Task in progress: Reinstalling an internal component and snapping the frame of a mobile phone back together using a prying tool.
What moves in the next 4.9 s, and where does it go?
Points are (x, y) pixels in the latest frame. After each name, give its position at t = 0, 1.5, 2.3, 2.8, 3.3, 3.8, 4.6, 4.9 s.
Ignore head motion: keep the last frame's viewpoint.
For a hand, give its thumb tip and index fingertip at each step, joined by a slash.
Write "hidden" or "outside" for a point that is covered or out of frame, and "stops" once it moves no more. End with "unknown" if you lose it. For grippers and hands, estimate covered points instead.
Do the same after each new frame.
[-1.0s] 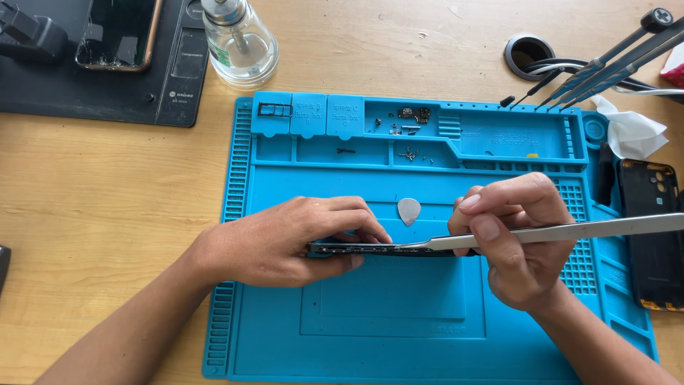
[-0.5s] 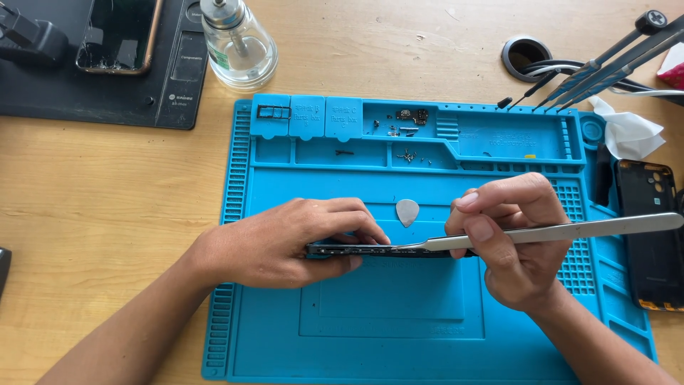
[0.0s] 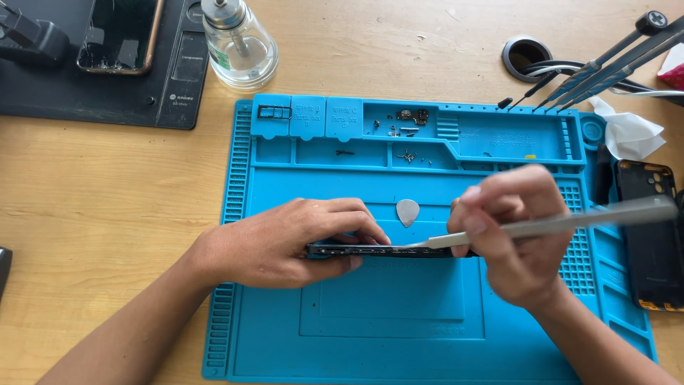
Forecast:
black phone frame: (398, 251) (402, 248) (402, 252) (404, 257) (386, 303) (380, 274) (364, 249) (387, 235)
long metal tweezers: (534, 227) (501, 235) (500, 246) (527, 187) (523, 168) (530, 150) (516, 167) (568, 158)
left hand: (358, 264)/(388, 251) (359, 262)/(384, 250) (358, 265)/(385, 252) (348, 273)/(388, 251) (363, 309)/(356, 273) (346, 294)/(383, 254) (326, 269)/(336, 255) (354, 254)/(359, 230)
right hand: (471, 210)/(477, 197) (434, 255)/(436, 239) (428, 260)/(434, 250) (500, 185)/(495, 179) (542, 144)/(470, 171) (512, 153)/(469, 144) (481, 189)/(466, 176) (507, 180)/(499, 181)

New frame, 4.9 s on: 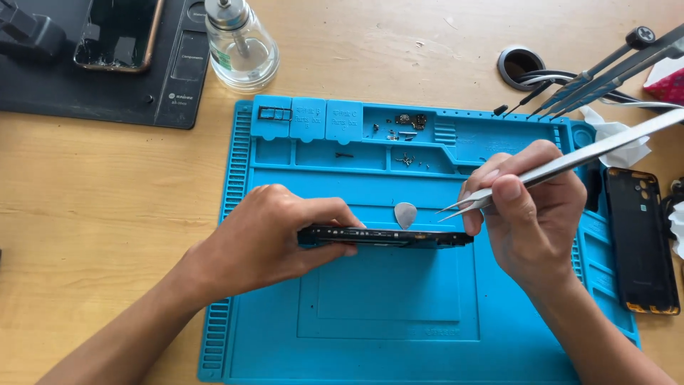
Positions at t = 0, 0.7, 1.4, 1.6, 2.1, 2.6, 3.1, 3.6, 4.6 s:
long metal tweezers: (561, 164) (546, 185) (527, 181) stops
right hand: (503, 185)/(495, 185) (472, 210)/(469, 211) (458, 208)/(456, 208) (456, 207)/(457, 210) (455, 205)/(457, 208) (452, 204)/(457, 209) stops

